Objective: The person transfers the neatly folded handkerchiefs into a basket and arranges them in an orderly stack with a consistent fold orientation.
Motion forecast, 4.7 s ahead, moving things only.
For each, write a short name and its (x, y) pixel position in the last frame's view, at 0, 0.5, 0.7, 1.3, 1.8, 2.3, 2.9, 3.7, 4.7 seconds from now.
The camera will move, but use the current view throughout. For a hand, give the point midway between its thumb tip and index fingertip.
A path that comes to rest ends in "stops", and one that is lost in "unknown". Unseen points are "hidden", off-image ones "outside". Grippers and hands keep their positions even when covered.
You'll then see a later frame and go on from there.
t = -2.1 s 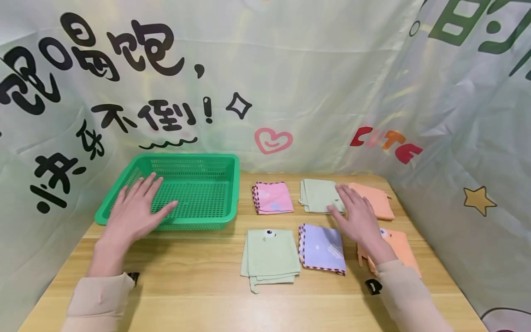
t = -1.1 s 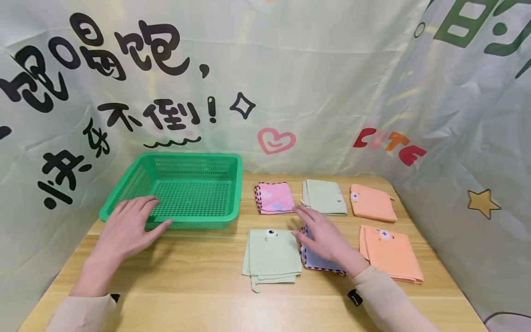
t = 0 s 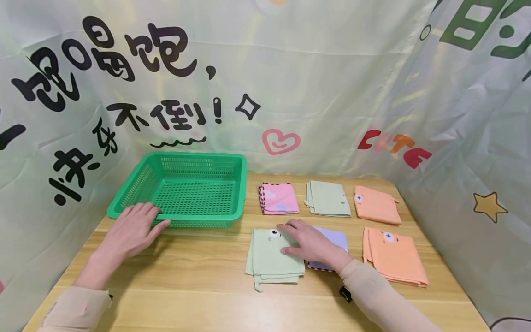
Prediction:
pale green handkerchief with cartoon face: (276, 255) (276, 255) (276, 255) (275, 256) (275, 255) (275, 254) (274, 246) (266, 236) (237, 201)
right hand: (283, 240) (281, 241) (281, 241) (281, 240) (280, 238) (280, 235) (278, 229) (273, 219) (254, 182)

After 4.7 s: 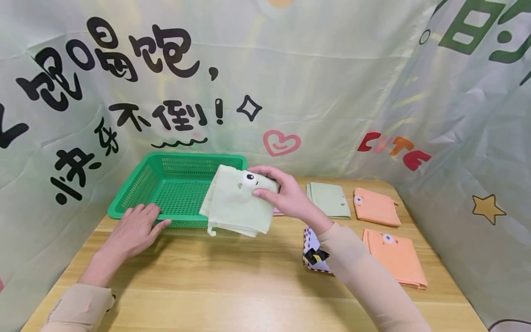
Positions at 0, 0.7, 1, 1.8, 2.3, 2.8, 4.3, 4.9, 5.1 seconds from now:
pale green handkerchief with cartoon face: (239, 201) (218, 182) (210, 180) (204, 193) (208, 200) (212, 199) stops
right hand: (255, 182) (234, 163) (223, 162) (212, 177) (211, 187) (219, 185) (227, 177) (258, 177) (269, 176)

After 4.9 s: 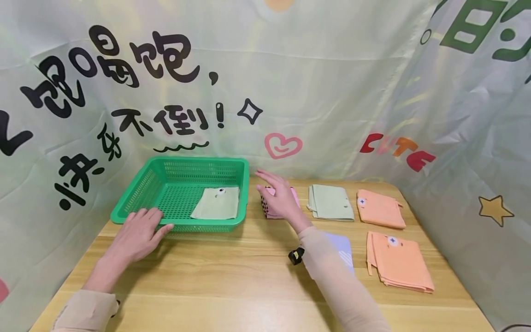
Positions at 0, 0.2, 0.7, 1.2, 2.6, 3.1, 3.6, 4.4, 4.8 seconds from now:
pink handkerchief with checkered trim: (280, 203) (280, 203) (280, 203) (280, 203) (280, 208) (279, 209) (277, 207) (277, 196) (275, 189)
right hand: (260, 180) (270, 179) (289, 180) (294, 186) (291, 199) (290, 198) (289, 195) (289, 185) (287, 178)

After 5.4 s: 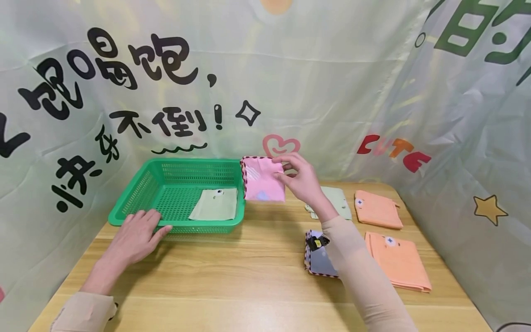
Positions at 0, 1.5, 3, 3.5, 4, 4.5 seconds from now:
pink handkerchief with checkered trim: (263, 180) (214, 190) (219, 205) stops
right hand: (278, 168) (225, 179) (230, 190) (230, 188) (239, 183) (256, 184)

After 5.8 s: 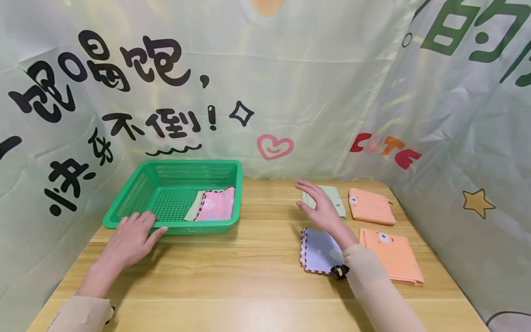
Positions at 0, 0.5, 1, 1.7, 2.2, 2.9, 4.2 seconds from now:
lavender handkerchief with checkered trim: (323, 252) (323, 252) (323, 252) (323, 252) (325, 254) (322, 255) (308, 247)
right hand: (301, 194) (314, 205) (322, 217) (325, 231) (323, 235) (325, 239) (312, 228)

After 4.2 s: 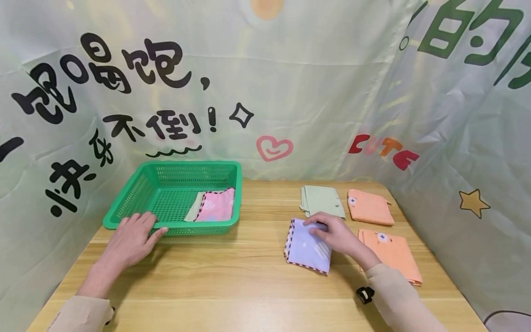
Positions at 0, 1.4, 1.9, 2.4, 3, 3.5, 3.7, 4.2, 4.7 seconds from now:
lavender handkerchief with checkered trim: (308, 246) (283, 221) (272, 214) (262, 206) (251, 194) (232, 184) (223, 184) (208, 193) (206, 202)
right hand: (311, 229) (287, 207) (277, 200) (267, 191) (256, 179) (239, 168) (230, 166) (212, 175) (209, 186)

